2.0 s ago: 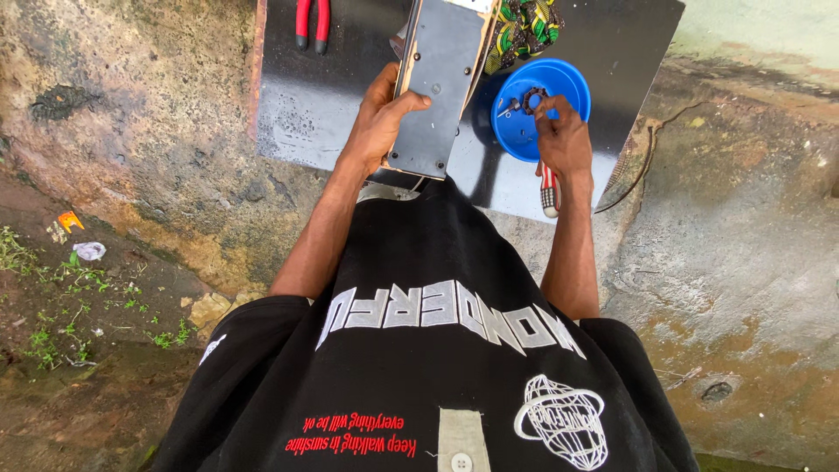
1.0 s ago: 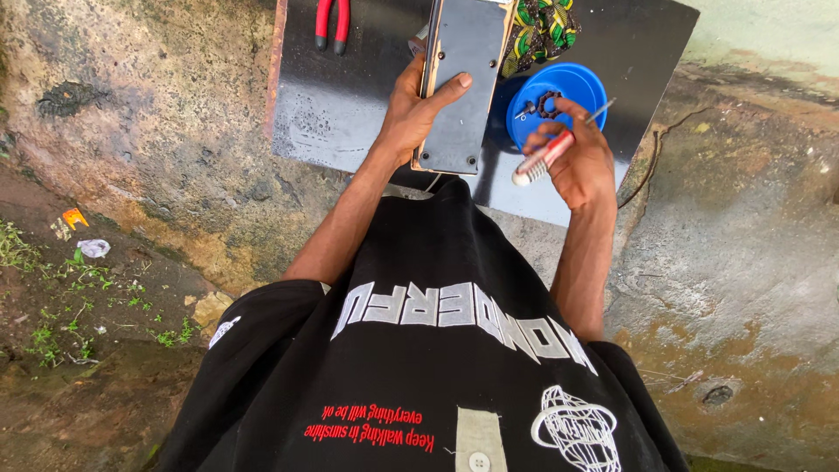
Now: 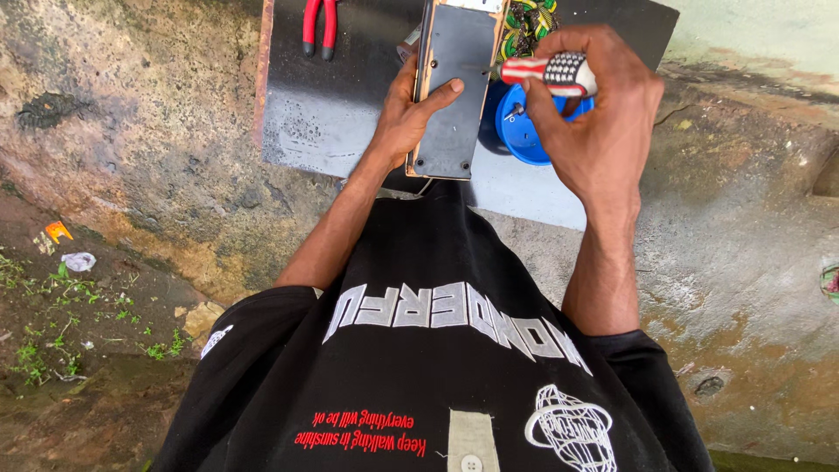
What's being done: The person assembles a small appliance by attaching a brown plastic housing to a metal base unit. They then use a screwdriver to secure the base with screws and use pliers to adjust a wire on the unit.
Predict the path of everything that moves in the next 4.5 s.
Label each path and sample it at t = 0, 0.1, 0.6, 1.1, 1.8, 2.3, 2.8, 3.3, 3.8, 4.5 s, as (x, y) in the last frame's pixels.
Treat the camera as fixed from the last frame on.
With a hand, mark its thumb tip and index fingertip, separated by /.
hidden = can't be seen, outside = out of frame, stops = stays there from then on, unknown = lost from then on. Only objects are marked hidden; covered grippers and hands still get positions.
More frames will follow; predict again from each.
screwdriver with stars-and-stripes handle: (535, 72) (523, 62) (499, 70) (542, 62) (528, 60) (494, 68) (475, 84) (467, 48) (458, 54) (465, 44)
right hand: (535, 79)/(543, 53) (526, 72)/(535, 51) (504, 82)/(513, 62) (551, 61)/(563, 43) (534, 69)/(545, 52) (497, 77)/(504, 55) (475, 91)/(472, 72) (446, 61)/(479, 2) (455, 66)/(486, 24) (434, 64)/(490, 5)

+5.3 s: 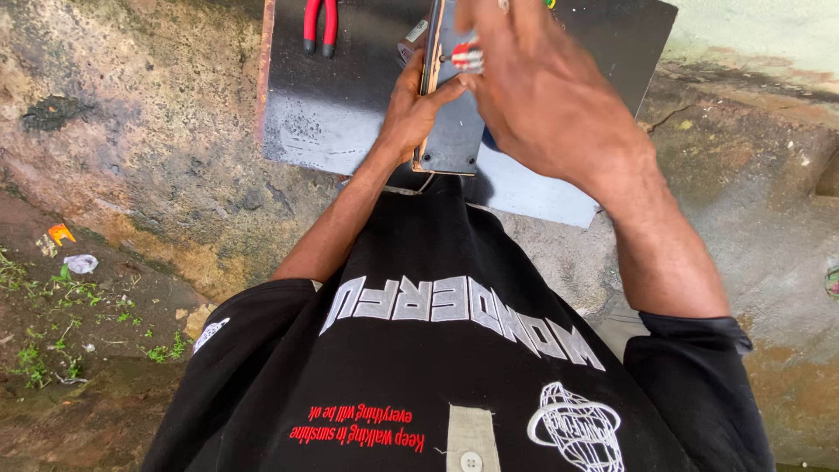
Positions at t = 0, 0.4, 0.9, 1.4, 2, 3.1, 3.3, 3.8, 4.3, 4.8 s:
right hand: (473, 73)/(482, 22) (475, 73)/(482, 35) (472, 58)/(479, 6) (478, 71)/(489, 7) (465, 66)/outside (495, 67)/(486, 14) (487, 67)/(506, 24) (498, 67)/(492, 23) (497, 82)/(489, 32) (466, 59)/(508, 19)

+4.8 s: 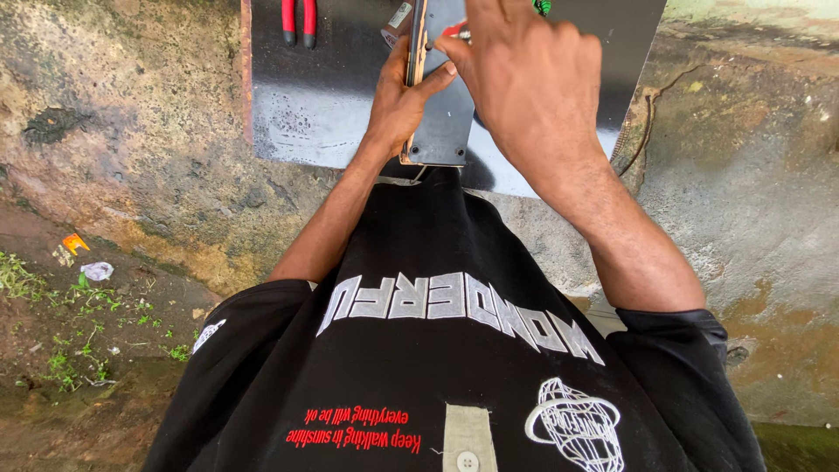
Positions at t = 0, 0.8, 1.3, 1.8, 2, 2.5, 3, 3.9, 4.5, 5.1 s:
dark rectangular appliance base unit with wire: (440, 72) (447, 64) (437, 89) (434, 90) (436, 82) (437, 78) (438, 74) (441, 76) (438, 73) (438, 70)
screwdriver with stars-and-stripes handle: (455, 33) (473, 35) (465, 53) (463, 67) (457, 61) (472, 40) (542, 41) (522, 62) (517, 52) (517, 44)
left hand: (453, 69)/(439, 44) (455, 70)/(443, 38) (442, 88)/(431, 53) (448, 87)/(430, 42) (447, 82)/(430, 33) (459, 76)/(433, 33) (458, 78)/(431, 24) (461, 79)/(433, 25) (460, 77)/(435, 29) (458, 74)/(436, 32)
right hand: (442, 44)/outside (466, 52)/(503, 2) (456, 64)/(488, 24) (445, 65)/(482, 36) (447, 79)/(473, 25) (457, 36)/(489, 13) (540, 32)/(563, 11) (521, 65)/(532, 39) (504, 56)/(538, 20) (502, 50)/(539, 10)

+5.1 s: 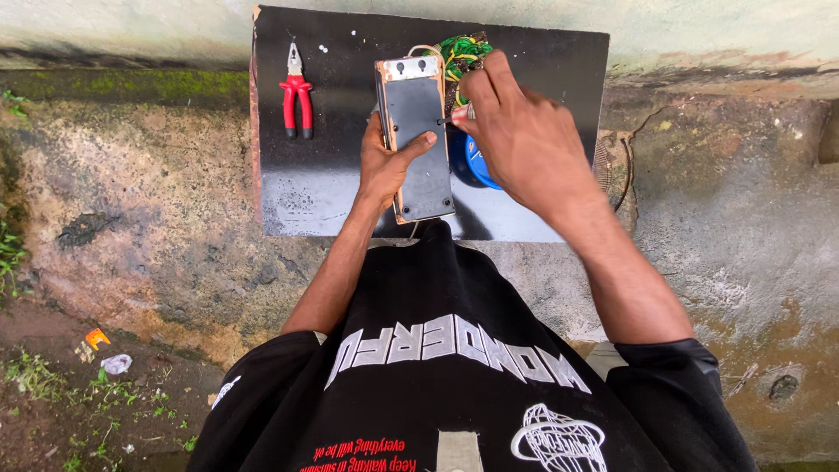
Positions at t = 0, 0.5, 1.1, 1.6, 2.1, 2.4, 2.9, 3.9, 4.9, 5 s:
dark rectangular appliance base unit with wire: (416, 138) (416, 136) (427, 138) (429, 139) (438, 138) (436, 140) (425, 148) (415, 141) (395, 121) (392, 125)
screwdriver with stars-and-stripes handle: (465, 114) (474, 104) (476, 125) (468, 137) (488, 134) (496, 150) (477, 175) (469, 182) (433, 160) (436, 165)
left hand: (432, 139)/(410, 109) (436, 140)/(411, 104) (445, 143)/(417, 100) (444, 146)/(425, 105) (450, 149)/(430, 97) (448, 153)/(434, 102) (434, 160)/(437, 104) (423, 158)/(429, 104) (398, 137)/(411, 95) (394, 141)/(408, 95)
right hand: (455, 121)/(478, 88) (459, 123)/(485, 78) (481, 119)/(508, 97) (471, 140)/(487, 112) (488, 138)/(511, 116) (495, 156)/(519, 132) (471, 169)/(501, 160) (461, 182)/(486, 192) (423, 153)/(451, 171) (426, 152)/(450, 177)

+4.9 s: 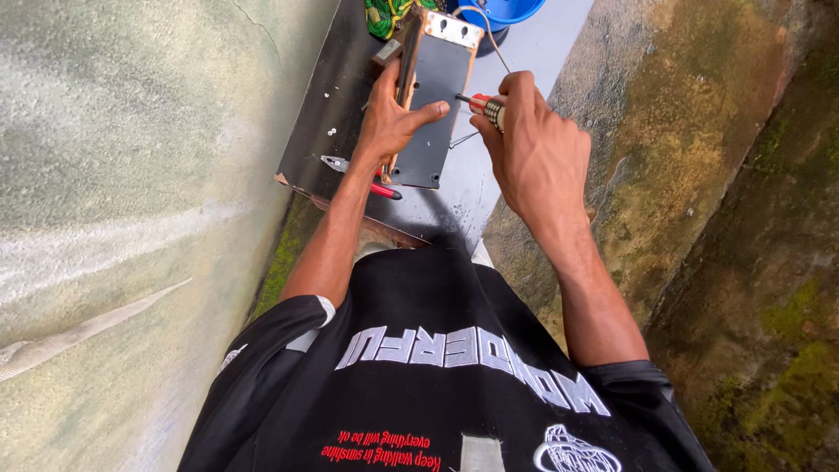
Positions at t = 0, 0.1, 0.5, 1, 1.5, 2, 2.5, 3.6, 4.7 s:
dark rectangular appliance base unit with wire: (431, 98) (434, 101) (435, 102) (428, 91) (432, 84) (420, 77) (417, 75) (415, 46) (406, 63)
screwdriver with stars-and-stripes handle: (488, 108) (495, 105) (536, 117) (454, 192) (448, 191) (457, 193) (534, 80) (508, 104) (520, 88)
left hand: (447, 108)/(419, 61) (448, 113)/(417, 62) (440, 117)/(426, 64) (423, 104)/(421, 65) (415, 128)/(410, 107) (404, 103)/(403, 80) (401, 116)/(399, 98) (402, 92)/(393, 68) (386, 97)/(383, 92)
right hand: (474, 114)/(513, 94) (476, 108)/(519, 96) (562, 98)/(573, 107) (433, 152)/(436, 158) (424, 150)/(428, 156) (443, 158)/(441, 154) (519, 77)/(531, 59) (495, 89)/(497, 81) (502, 75)/(509, 68)

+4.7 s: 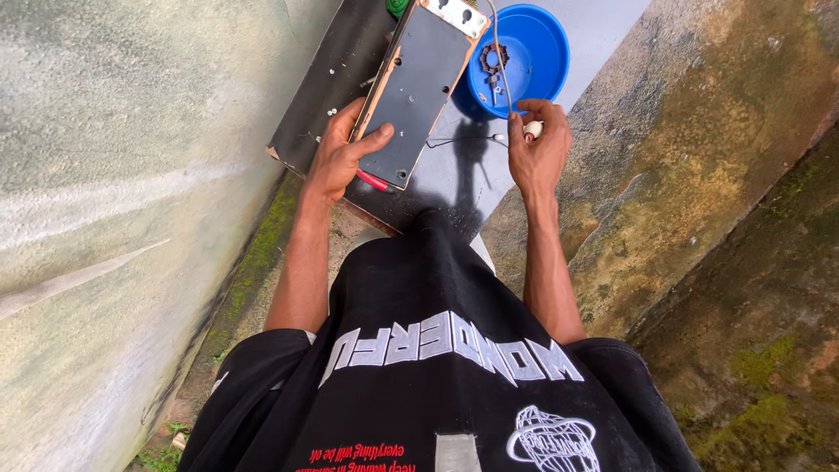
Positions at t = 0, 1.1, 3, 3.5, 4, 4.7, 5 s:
dark rectangular appliance base unit with wire: (416, 92) (412, 112) hidden hidden hidden (459, 119) (463, 141)
screwdriver with stars-and-stripes handle: (531, 131) (534, 189) (536, 231) (517, 224) (477, 209) (492, 190) (491, 190)
left hand: (388, 127)/(387, 117) (406, 129)/(405, 96) unknown
right hand: (514, 115)/(522, 108) (554, 144)/(552, 148) (559, 210)/(556, 212) (537, 201)/(534, 202) (485, 177)/(481, 177) (487, 161)/(481, 148) (480, 164)/(478, 148)

